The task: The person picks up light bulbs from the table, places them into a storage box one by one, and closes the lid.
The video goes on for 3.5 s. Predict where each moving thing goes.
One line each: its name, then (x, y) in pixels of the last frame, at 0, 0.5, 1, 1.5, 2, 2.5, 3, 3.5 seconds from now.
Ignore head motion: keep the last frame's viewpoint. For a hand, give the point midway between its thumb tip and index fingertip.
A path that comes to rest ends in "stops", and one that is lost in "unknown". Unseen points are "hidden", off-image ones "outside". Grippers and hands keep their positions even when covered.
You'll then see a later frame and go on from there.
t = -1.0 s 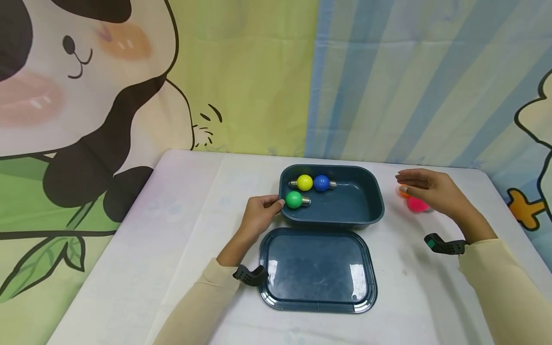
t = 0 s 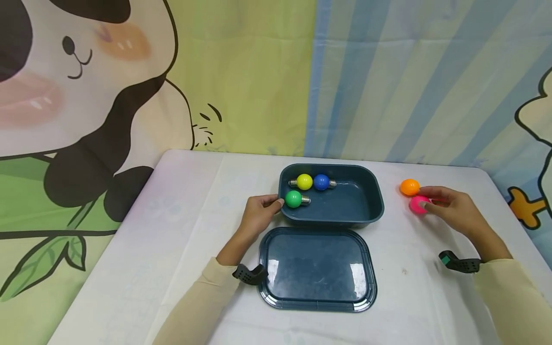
pink light bulb: (420, 204) (424, 207) (422, 204) (412, 195) (393, 182) (358, 178) (340, 180) (328, 183)
right hand: (418, 198) (419, 205) (419, 203) (409, 193) (390, 181) (354, 178) (334, 180) (321, 184)

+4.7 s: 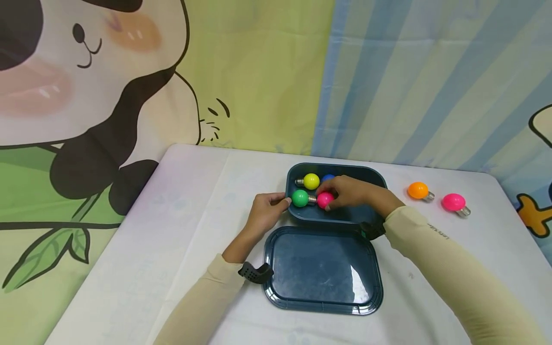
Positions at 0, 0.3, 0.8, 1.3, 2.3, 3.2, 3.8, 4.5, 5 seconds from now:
pink light bulb: (326, 200) (326, 201) (336, 214) stops
right hand: (320, 203) (319, 200) (325, 197) (338, 193) (383, 184) (429, 188) (426, 185) (420, 191) (418, 185)

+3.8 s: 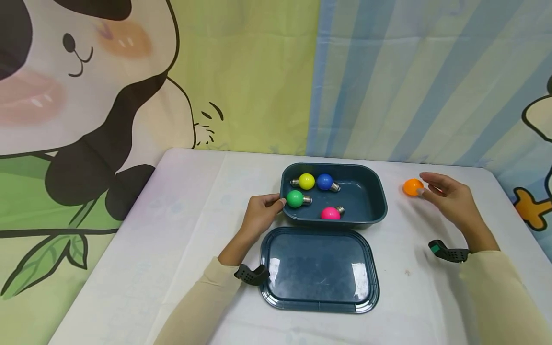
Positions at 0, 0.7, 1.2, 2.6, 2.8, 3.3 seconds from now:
orange light bulb: (414, 188) (413, 189) (410, 183) (365, 172) (358, 174) (350, 177)
right hand: (421, 182) (415, 188) (413, 183) (367, 171) (359, 173) (351, 176)

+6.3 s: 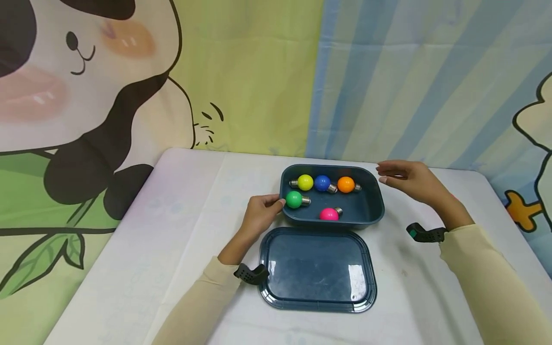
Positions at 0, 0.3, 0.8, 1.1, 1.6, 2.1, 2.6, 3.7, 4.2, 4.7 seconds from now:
pink light bulb: (445, 201) (445, 201) (445, 201) (445, 201) (445, 201) (445, 201) (433, 188) (377, 174) (363, 183) (352, 194)
right hand: (378, 173) (399, 177) (430, 184) (450, 187) (460, 193) (447, 199) (432, 189) (377, 175) (363, 183) (352, 194)

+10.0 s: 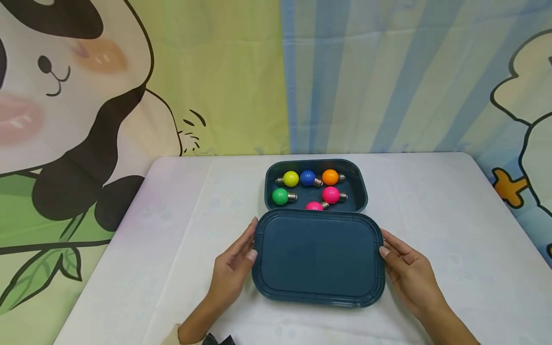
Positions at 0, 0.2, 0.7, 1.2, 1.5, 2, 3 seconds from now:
dark blue box lid: (318, 258) (321, 257) (309, 253) (321, 244) (331, 233) (326, 187) (315, 186)
left hand: (252, 241) (254, 241) (243, 235) (230, 219) (233, 220) (253, 185) (264, 174)
right hand: (378, 241) (383, 239) (376, 249) (387, 237) (395, 219) (396, 186) (364, 174)

